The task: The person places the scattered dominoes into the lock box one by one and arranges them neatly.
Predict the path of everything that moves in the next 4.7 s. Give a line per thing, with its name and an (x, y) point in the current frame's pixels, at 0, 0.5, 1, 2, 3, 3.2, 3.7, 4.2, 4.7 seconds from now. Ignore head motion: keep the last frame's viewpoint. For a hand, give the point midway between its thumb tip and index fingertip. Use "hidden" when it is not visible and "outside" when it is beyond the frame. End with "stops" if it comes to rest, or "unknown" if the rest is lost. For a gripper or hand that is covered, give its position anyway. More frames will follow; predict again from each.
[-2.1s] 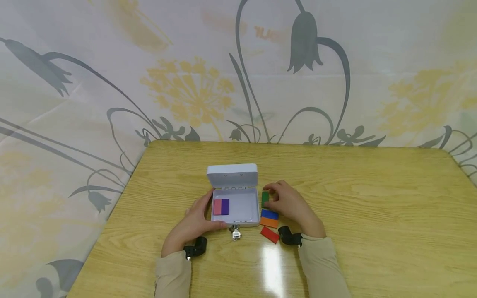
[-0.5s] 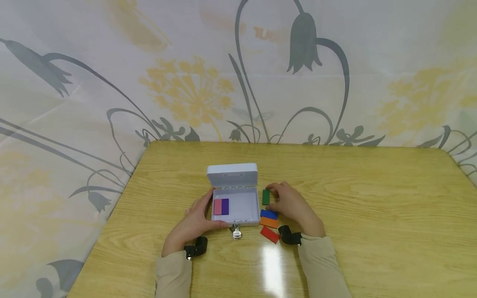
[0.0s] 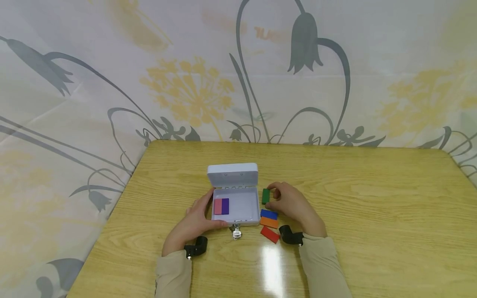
green domino: (266, 196) (264, 194) (265, 192) (250, 196) (234, 201) (232, 203) stops
right hand: (268, 197) (267, 196) (266, 195) (252, 199) (236, 203) stops

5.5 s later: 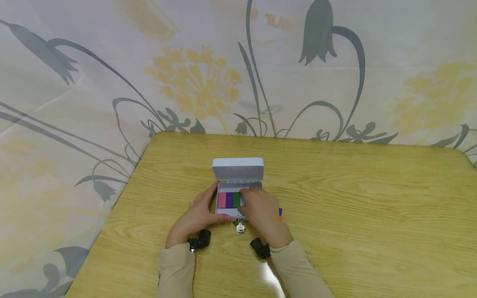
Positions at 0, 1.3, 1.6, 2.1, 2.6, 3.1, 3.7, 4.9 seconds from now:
right hand: (243, 204) (241, 201) (241, 196) (251, 197) (272, 194) (283, 200) (279, 208) (279, 209)

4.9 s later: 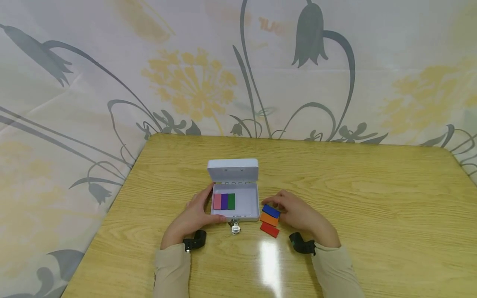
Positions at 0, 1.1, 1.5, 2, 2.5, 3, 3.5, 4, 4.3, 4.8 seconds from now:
blue domino: (271, 211) (270, 208) (271, 206) (270, 200) (269, 191) (265, 191) (261, 193) (255, 196) (253, 197) (245, 202)
right hand: (274, 208) (272, 209) (273, 208) (272, 201) (271, 194) (267, 193) (263, 195) (257, 198) (254, 199) (248, 205)

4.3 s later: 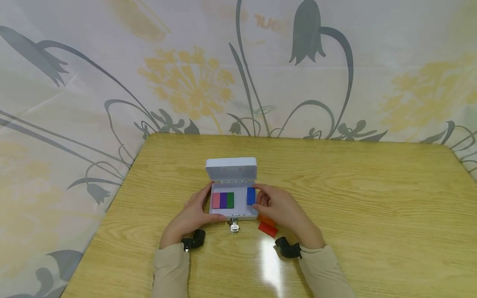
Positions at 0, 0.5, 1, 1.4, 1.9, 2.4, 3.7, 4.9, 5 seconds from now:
blue domino: (251, 196) (244, 201) (243, 201) (243, 196) (238, 197) stops
right hand: (253, 198) (246, 204) (245, 202) (245, 197) (241, 199) (241, 201) (238, 198) (247, 190) (248, 192)

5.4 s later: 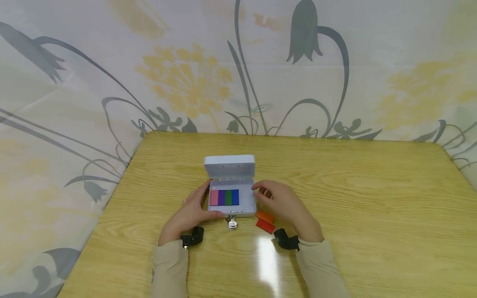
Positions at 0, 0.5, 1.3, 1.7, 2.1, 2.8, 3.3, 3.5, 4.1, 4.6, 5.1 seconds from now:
orange domino: (265, 216) (265, 216) (265, 216) (266, 217) (265, 216) (265, 217) (265, 214) (265, 214) (263, 207) (262, 204) (263, 196)
right hand: (255, 192) (264, 202) (268, 215) (269, 215) (269, 217) (266, 217) (267, 213) (266, 214) (263, 208) (264, 205) (264, 197)

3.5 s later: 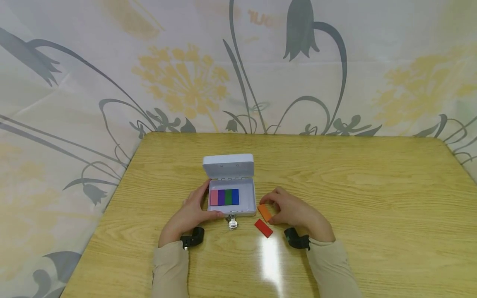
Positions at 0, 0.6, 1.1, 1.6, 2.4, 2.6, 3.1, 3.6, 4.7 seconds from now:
orange domino: (265, 213) (262, 207) (262, 203) (262, 195) (259, 188) (258, 188) (253, 192) (250, 195) (245, 196)
right hand: (266, 213) (263, 207) (264, 204) (263, 196) (260, 190) (259, 190) (254, 194) (251, 196) (247, 197)

